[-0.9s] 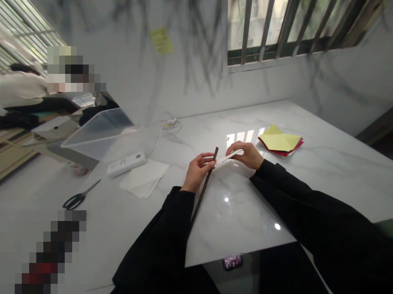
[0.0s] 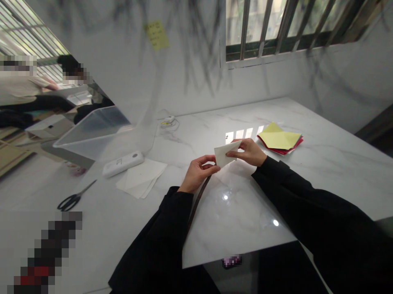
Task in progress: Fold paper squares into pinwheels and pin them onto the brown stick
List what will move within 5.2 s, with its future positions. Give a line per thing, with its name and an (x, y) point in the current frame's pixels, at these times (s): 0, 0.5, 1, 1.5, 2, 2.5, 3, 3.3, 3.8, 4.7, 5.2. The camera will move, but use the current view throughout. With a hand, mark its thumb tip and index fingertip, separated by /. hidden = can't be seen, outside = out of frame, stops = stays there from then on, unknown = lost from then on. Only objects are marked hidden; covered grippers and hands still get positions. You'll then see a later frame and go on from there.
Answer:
white paper square: (226, 154) (225, 151) (212, 139) (210, 140) (208, 144) (206, 150) (212, 153) stops
brown stick: (200, 193) (198, 195) (191, 193) (190, 194) (188, 196) (189, 204) (192, 209) stops
small metal pin: hidden (225, 153) (213, 140) (210, 140) (208, 144) (208, 150) (213, 153) stops
left hand: (221, 169)/(219, 160) (220, 169)/(218, 159) (208, 158)/(205, 156) (205, 159)/(202, 156) (200, 166)/(201, 162) (200, 175)/(200, 168) (204, 178)/(204, 170) stops
right hand: (226, 155)/(227, 153) (226, 153)/(224, 146) (230, 143)/(233, 132) (222, 178)/(218, 183) (227, 167)/(223, 170) (222, 206)/(211, 208) (216, 221)/(200, 219) (238, 175)/(231, 168) (230, 217)/(221, 219) (234, 240)/(230, 243) (226, 179)/(220, 175)

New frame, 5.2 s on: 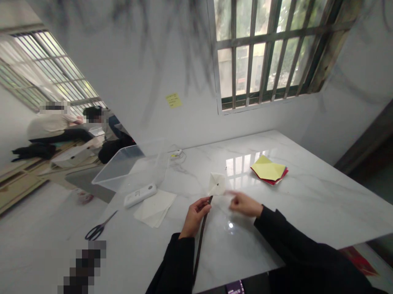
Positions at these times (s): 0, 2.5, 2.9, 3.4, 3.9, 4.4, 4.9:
white paper square: (217, 185) (211, 179) (203, 169) (208, 166) (211, 179) (208, 181) (208, 180)
brown stick: (200, 239) (204, 239) (215, 224) (222, 214) (229, 227) (231, 233) (234, 237)
small metal pin: (217, 185) (212, 180) (203, 170) (208, 166) (212, 179) stops
left hand: (211, 206)/(211, 198) (210, 201)/(209, 195) (211, 190)/(209, 183) (214, 184)/(213, 180) (206, 179)/(209, 179) stops
right hand: (228, 209)/(224, 204) outside (226, 221)/(228, 221) (213, 194)/(215, 197) (218, 211)/(220, 215) (220, 219)/(221, 221) (216, 191)/(217, 194)

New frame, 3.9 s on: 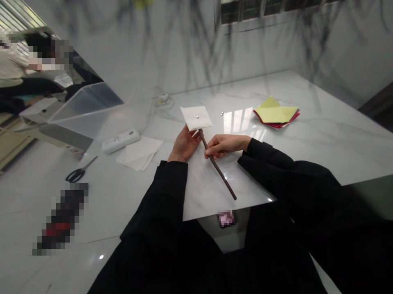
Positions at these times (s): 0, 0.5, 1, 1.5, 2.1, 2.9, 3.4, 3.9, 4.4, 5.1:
white paper square: (196, 118) (193, 122) (194, 123) (200, 125) (201, 126) (205, 121) (201, 127) stops
brown stick: (216, 165) (218, 170) (219, 171) (217, 174) (216, 175) (212, 170) stops
small metal pin: (197, 117) (194, 121) (195, 123) (201, 126) (202, 126) (206, 122) (202, 127) (203, 128) (204, 129) (205, 132)
left hand: (192, 122)/(195, 123) (192, 122)/(194, 121) (191, 121)/(196, 120) (198, 125)/(201, 120) (199, 125)/(202, 122) (192, 121)/(192, 121) (202, 126)/(200, 121) (203, 128)/(200, 125) (205, 129)/(202, 125) (207, 129)/(205, 126)
right hand: (205, 154)/(207, 159) (206, 161)/(208, 165) (204, 134)/(205, 138) (207, 128)/(208, 129) (207, 128)/(209, 129) (210, 123)/(215, 125) (206, 128)/(211, 129) (206, 128)/(209, 130) (206, 131)/(206, 129) (206, 132)/(207, 131)

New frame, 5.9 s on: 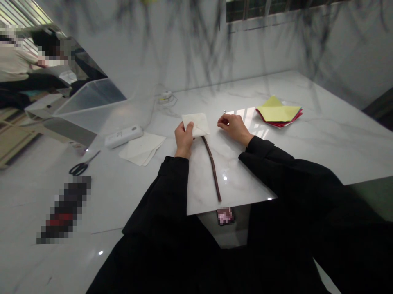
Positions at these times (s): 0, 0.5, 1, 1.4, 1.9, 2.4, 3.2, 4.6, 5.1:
white paper square: (196, 124) (191, 116) (198, 117) (211, 121) (212, 122) (210, 118) (207, 120) (190, 129) (172, 136)
left hand: (194, 121)/(193, 122) (194, 124)/(188, 121) (194, 120)/(193, 120) (206, 123)/(206, 126) (210, 129)/(207, 128) (205, 124)/(200, 122) (199, 128)/(195, 118) (179, 119)/(180, 116) unknown
right hand: (219, 124)/(218, 125) (227, 116)/(223, 118) (212, 119)/(215, 111) (212, 122)/(219, 104) (212, 120)/(216, 108) (216, 124)/(216, 103) (223, 120)/(217, 109) (217, 122)/(214, 119) (216, 124)/(214, 122)

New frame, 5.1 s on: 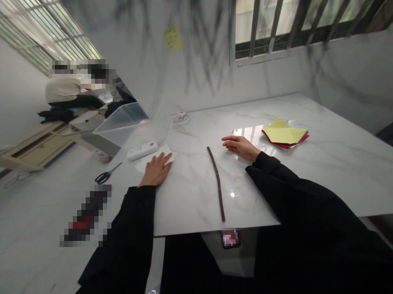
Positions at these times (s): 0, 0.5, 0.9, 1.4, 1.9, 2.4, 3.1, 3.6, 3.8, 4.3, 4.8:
white paper square: (184, 152) (169, 157) (157, 160) stops
yellow paper square: (285, 134) (285, 134) (285, 134) (285, 134) (285, 134) (288, 131) (282, 128) (273, 127) (287, 114) (207, 137) (204, 136)
right hand: (225, 142)/(223, 140) (223, 143)/(222, 141) (222, 140)/(223, 143) (220, 143)/(221, 146) (260, 126)/(268, 119) (270, 132)/(272, 135) (268, 130)/(272, 134) (275, 127)/(276, 127) (298, 109)/(295, 108) (211, 151)/(209, 152) (218, 137)/(222, 143)

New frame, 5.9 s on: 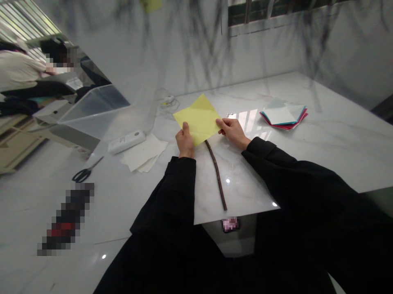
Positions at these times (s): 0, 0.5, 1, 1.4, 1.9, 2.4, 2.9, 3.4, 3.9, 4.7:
yellow paper square: (198, 120) (199, 120) (199, 120) (199, 121) (206, 124) (207, 124) (205, 122) (208, 126) (207, 128) (210, 129)
right hand: (216, 118)/(220, 130) (215, 119)/(220, 130) (215, 118)/(220, 130) (215, 118)/(219, 129) (216, 118)/(222, 128) (222, 112)/(220, 124) (216, 116)/(216, 126) (212, 124)/(216, 129) (211, 127)/(211, 130) (210, 128)/(210, 129)

